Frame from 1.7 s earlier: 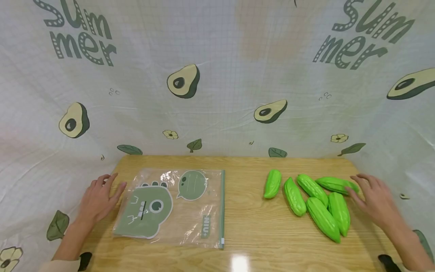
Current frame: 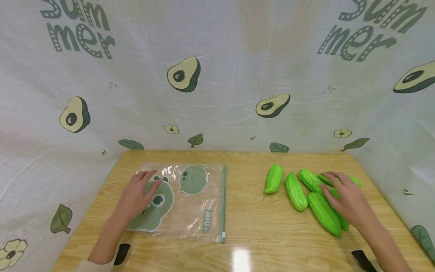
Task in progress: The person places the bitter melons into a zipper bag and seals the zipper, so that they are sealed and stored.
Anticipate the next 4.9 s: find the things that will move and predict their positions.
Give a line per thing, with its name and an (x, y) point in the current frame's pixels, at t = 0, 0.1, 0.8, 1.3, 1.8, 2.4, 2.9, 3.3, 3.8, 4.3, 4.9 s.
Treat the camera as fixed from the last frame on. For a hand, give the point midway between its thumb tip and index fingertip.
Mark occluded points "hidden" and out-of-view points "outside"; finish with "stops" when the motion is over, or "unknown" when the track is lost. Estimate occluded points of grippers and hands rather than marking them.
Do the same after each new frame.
left hand: (157, 179) (159, 179) (180, 181) (191, 183) (201, 184) (213, 189) (220, 200) (224, 207) stops
right hand: (326, 183) (324, 182) (304, 183) (291, 184) (277, 185) (263, 189) (253, 193) (246, 197) (241, 197) (236, 196) (231, 196)

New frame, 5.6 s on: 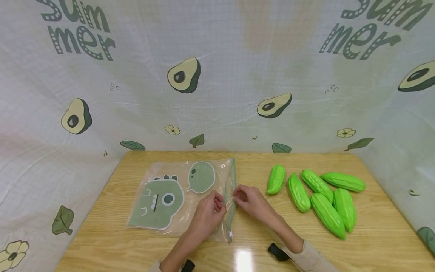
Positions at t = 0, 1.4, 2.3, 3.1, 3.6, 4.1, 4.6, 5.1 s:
right hand: (235, 201) (242, 201) (261, 183) (277, 186) (282, 188) stops

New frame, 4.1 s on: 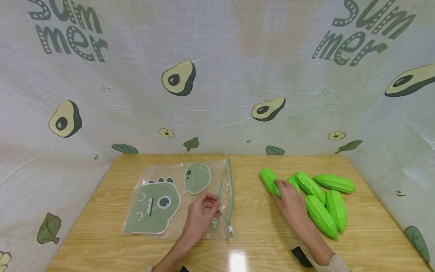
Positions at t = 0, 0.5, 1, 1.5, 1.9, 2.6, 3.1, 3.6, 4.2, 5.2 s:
clear zipper bag with green dinosaur print: (181, 199) (181, 199) (181, 199) (180, 200) (179, 199) (179, 199) (180, 198) (180, 198) (185, 193) (185, 191)
green bitter melon: (271, 182) (269, 182) (269, 182) (267, 181) (262, 179) (251, 181) (243, 186) (236, 189) (231, 189) (223, 188)
right hand: (278, 190) (277, 189) (277, 189) (275, 187) (270, 186) (260, 188) (252, 192) (245, 195) (239, 195) (230, 193)

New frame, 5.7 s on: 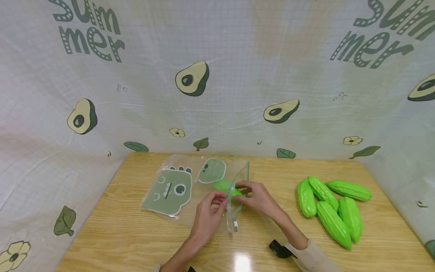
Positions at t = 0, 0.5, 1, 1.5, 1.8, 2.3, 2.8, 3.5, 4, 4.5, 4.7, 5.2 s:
green bitter melon: (228, 189) (223, 189) (215, 190) stops
right hand: (235, 194) (232, 195) (229, 194) (227, 195) (229, 195) (234, 195) (244, 193) (260, 191) (269, 191) (282, 192) (288, 193) (298, 197)

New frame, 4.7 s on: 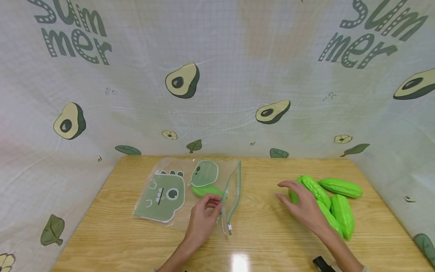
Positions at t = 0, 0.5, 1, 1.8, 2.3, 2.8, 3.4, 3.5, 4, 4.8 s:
green bitter melon: (299, 195) (299, 195) (300, 197) (301, 197) (301, 196) (301, 194) (299, 190) (298, 188) (292, 185) (275, 183)
right hand: (281, 193) (291, 196) (297, 202) (300, 207) (304, 205) (305, 202) (305, 197) (304, 196) (299, 192) (285, 189)

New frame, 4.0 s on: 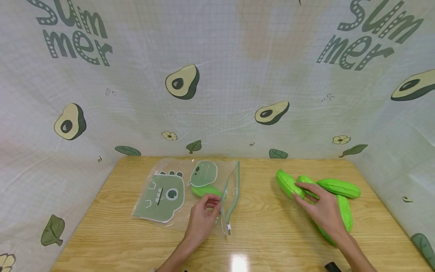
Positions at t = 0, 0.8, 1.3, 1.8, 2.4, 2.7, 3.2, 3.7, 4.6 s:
green bitter melon: (290, 185) (274, 184) (265, 184) (256, 184) (245, 186) (240, 186) (236, 187) (230, 186) (223, 187)
right hand: (298, 192) (283, 189) (275, 189) (268, 190) (256, 191) (252, 191) (246, 191) (240, 191) (233, 190)

